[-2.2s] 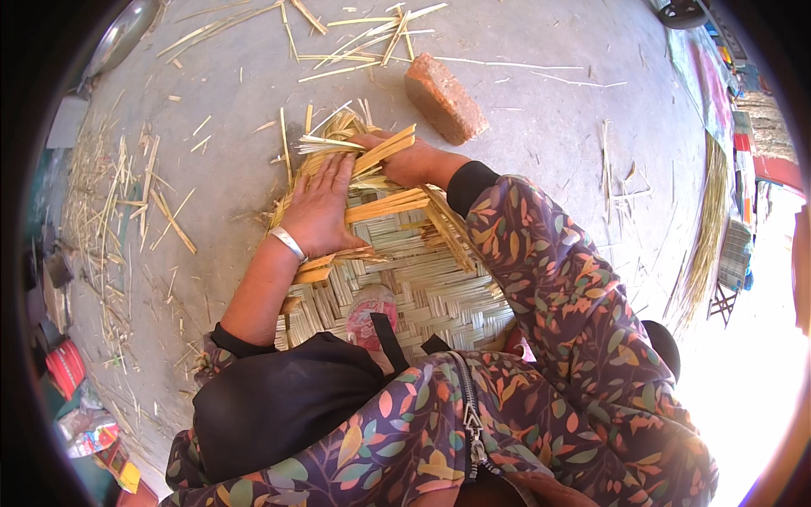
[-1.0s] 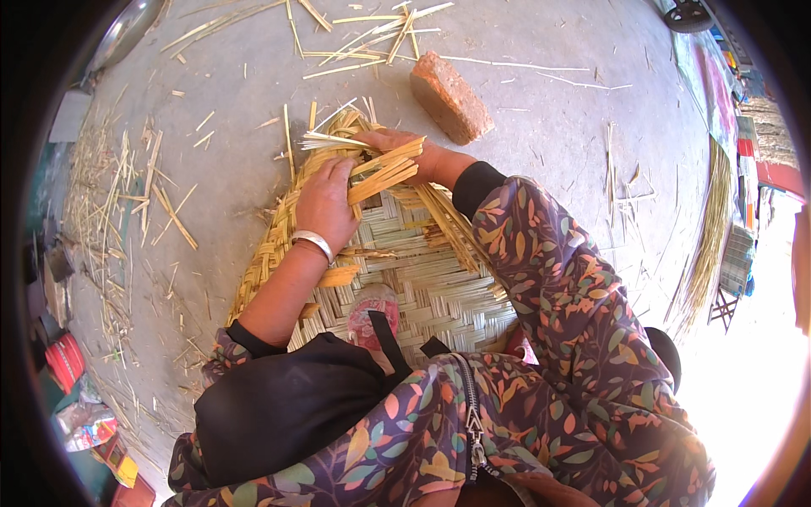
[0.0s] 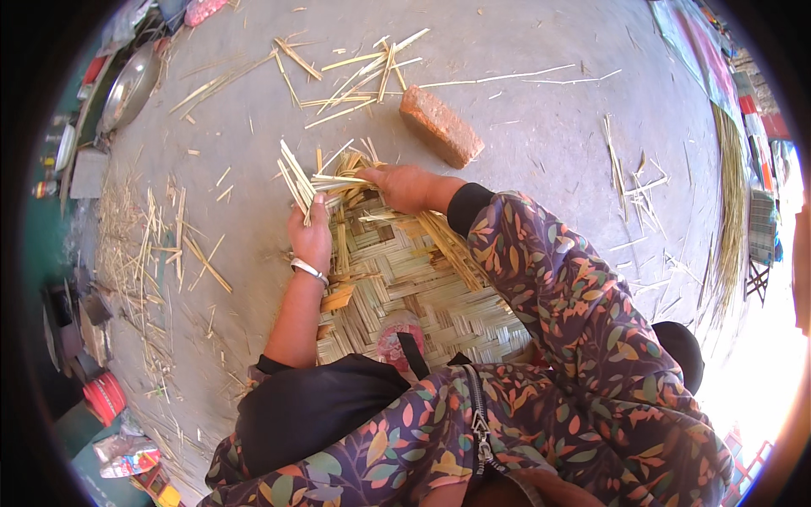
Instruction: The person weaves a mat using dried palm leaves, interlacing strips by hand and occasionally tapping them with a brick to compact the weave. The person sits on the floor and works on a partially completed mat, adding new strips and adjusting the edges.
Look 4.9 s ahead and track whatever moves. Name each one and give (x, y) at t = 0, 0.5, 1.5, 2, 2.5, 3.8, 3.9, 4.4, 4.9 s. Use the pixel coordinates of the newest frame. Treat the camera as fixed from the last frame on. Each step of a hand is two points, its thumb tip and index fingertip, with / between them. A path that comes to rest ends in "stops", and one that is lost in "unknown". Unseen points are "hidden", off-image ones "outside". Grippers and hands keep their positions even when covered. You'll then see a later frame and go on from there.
woven palm leaf mat: (399, 273) (395, 271) (399, 273) (396, 276) (397, 274) (403, 278) (403, 279) (406, 283) (412, 287)
left hand: (318, 196)/(323, 196) (312, 190)/(316, 193) (352, 249)/(344, 195) (334, 239)/(346, 196) (323, 240)/(344, 207) (356, 242)/(355, 203) (356, 242)/(355, 202) (376, 249)/(370, 203) (380, 266)/(376, 205)
right hand: (386, 194)/(358, 176) (393, 198)/(359, 185) (388, 194)/(367, 189) (381, 198)/(357, 199) (382, 208)/(360, 207) (386, 244)/(379, 203) (386, 238)/(382, 198) (387, 253)/(381, 212) (394, 262)/(395, 220)

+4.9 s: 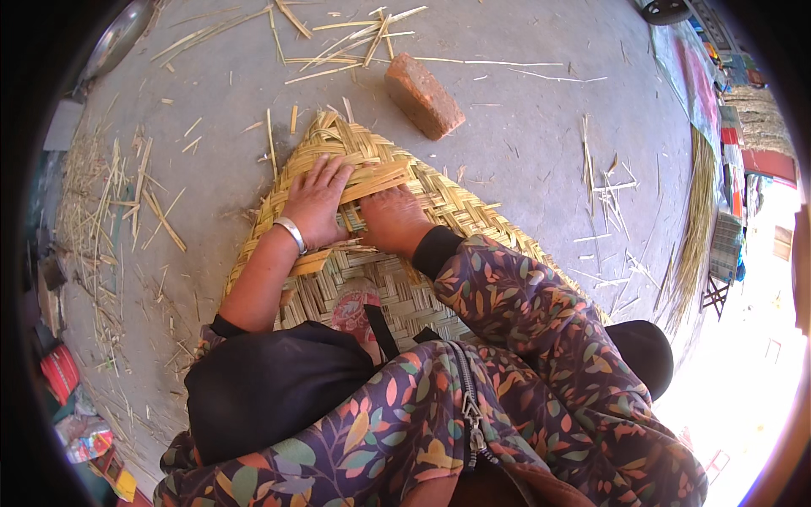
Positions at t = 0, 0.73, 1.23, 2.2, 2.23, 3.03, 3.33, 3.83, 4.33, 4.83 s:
woven palm leaf mat: (374, 256) (374, 257) (376, 258) (376, 245) (376, 245) (373, 243) (375, 247) (360, 247) stops
left hand: (342, 231)/(346, 168) (345, 216)/(354, 160) (342, 194)/(350, 163) (324, 179)/(336, 162) (325, 180)/(337, 164) (347, 210)/(364, 191) (369, 233)/(365, 188) (305, 155)/(308, 124) (326, 159)/(325, 140) (328, 160)/(315, 137)
right hand: (358, 228)/(363, 185) (363, 215)/(357, 190) (365, 211)/(362, 184) (373, 183)/(361, 175) (373, 182)/(363, 175) (373, 175)/(359, 173) (364, 202)/(363, 179) (361, 213)/(357, 182) (360, 213)/(357, 182) (355, 227)/(355, 187)

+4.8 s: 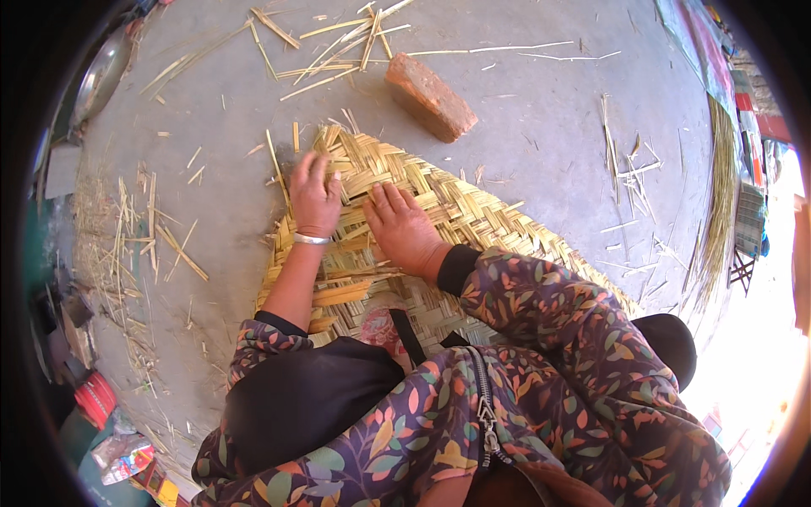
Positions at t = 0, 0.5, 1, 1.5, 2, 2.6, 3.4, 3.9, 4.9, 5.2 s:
woven palm leaf mat: (383, 259) (380, 249) (380, 244) stops
right hand: (374, 240)/(370, 199) (351, 162)/(351, 148) (342, 156)/(348, 137) (344, 157)/(342, 132) (346, 157)/(348, 137) (346, 161)/(351, 137) (348, 156)/(348, 137) (344, 155)/(340, 150) (342, 153)/(346, 151) (347, 150)/(346, 146)

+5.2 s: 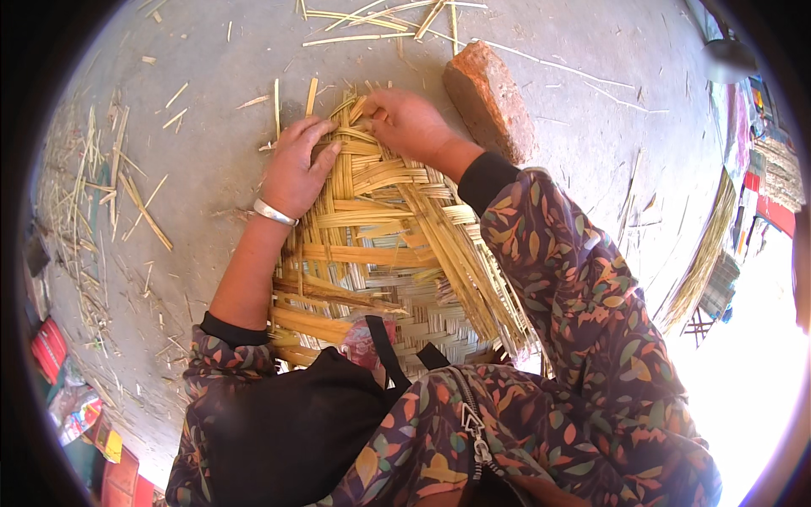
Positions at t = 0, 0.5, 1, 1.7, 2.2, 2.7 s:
woven palm leaf mat: (384, 243) (384, 243) (395, 248) stops
left hand: (336, 146)/(331, 124) (338, 152)/(345, 129) (344, 159)/(353, 136) (355, 155)/(344, 138) stops
right hand: (369, 126)/(368, 120) (388, 153)/(382, 133) (385, 198)/(387, 165) (393, 211)/(393, 154) (405, 208)/(393, 156) (377, 220)/(386, 169)

